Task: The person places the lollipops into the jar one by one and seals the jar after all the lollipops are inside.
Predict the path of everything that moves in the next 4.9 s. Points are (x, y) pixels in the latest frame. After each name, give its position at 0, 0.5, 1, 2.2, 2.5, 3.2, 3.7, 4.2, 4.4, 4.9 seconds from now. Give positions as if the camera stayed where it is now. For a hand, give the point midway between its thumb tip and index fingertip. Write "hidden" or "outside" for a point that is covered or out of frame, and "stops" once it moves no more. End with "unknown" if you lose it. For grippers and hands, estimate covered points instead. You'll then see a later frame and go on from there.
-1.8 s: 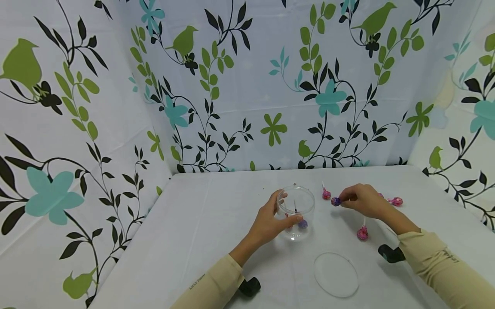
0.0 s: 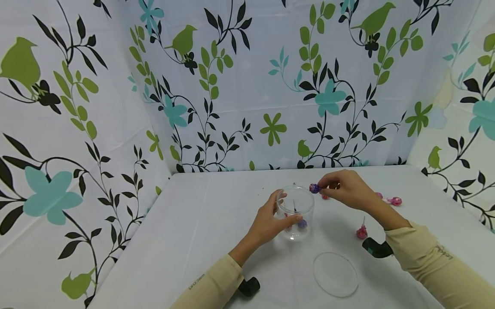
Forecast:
purple lollipop: (315, 188) (305, 189) (295, 190) hidden hidden hidden hidden hidden hidden hidden
right hand: (315, 190) (305, 191) (296, 192) (303, 186) (319, 186) (348, 193) (350, 208) (359, 221) (365, 223) (369, 229)

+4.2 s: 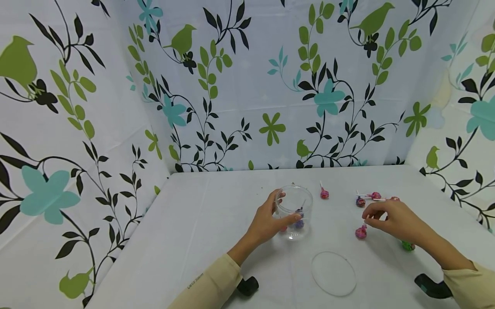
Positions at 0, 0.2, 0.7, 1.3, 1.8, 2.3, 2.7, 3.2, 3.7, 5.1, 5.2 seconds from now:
pink lollipop: (361, 232) (363, 232) (364, 233) (362, 234) (358, 228) (350, 217) (340, 206) (322, 197) (308, 194) (287, 198) (287, 203)
right hand: (358, 221) (363, 223) (368, 228) (367, 236) (363, 232) (353, 221) (344, 210) (328, 200) (314, 197) (292, 199) (292, 200)

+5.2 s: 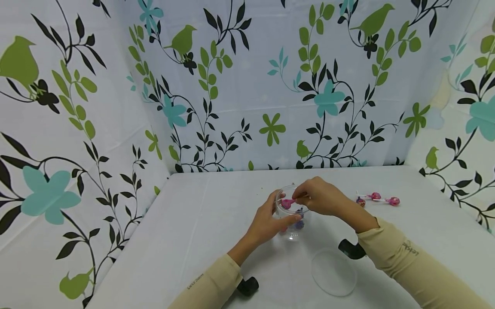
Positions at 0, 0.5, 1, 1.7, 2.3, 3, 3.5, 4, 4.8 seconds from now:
pink lollipop: (287, 203) (297, 210) stops
green lollipop: (406, 244) (406, 244) (406, 244) (406, 244) (406, 244) (405, 244) (401, 236) (389, 222) (354, 200)
right hand: (292, 200) (313, 189) (356, 196) (384, 223) (395, 239) (396, 243) (392, 235) (381, 224) (347, 202)

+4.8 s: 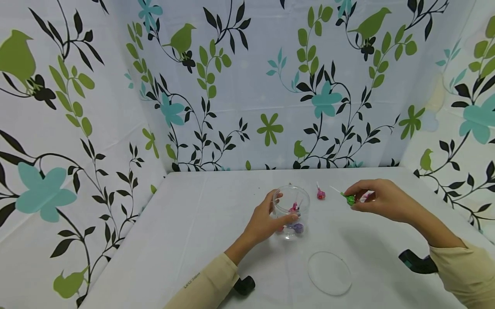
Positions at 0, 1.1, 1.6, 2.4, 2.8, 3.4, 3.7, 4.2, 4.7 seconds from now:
green lollipop: (350, 200) (300, 197) (297, 210) (291, 230) stops
right hand: (343, 202) (294, 198) (290, 201) (341, 185) (357, 186) (371, 191) (375, 194) (380, 201) (381, 203)

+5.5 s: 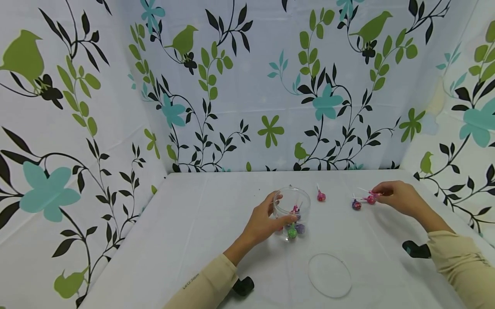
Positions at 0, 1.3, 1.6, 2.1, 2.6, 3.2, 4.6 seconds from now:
pink lollipop: (376, 194) (343, 184) (329, 184) (310, 189) (302, 196) (295, 200) hidden
right hand: (368, 196) (334, 185) (321, 186) (303, 191) (294, 197) (288, 202) (348, 185)

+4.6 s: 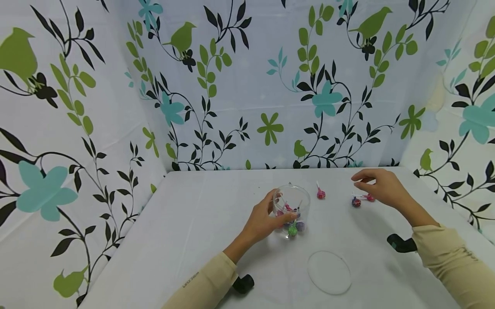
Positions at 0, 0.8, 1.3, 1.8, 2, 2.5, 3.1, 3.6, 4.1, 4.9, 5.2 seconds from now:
pink lollipop: (370, 197) (370, 197) (370, 197) (369, 199) (369, 199) (367, 191) (356, 182) (341, 179) (326, 180) (307, 188) (302, 191)
right hand: (348, 182) (360, 189) (363, 194) (363, 199) (363, 200) (359, 192) (348, 184) (333, 180) (319, 182) (302, 189) (297, 193)

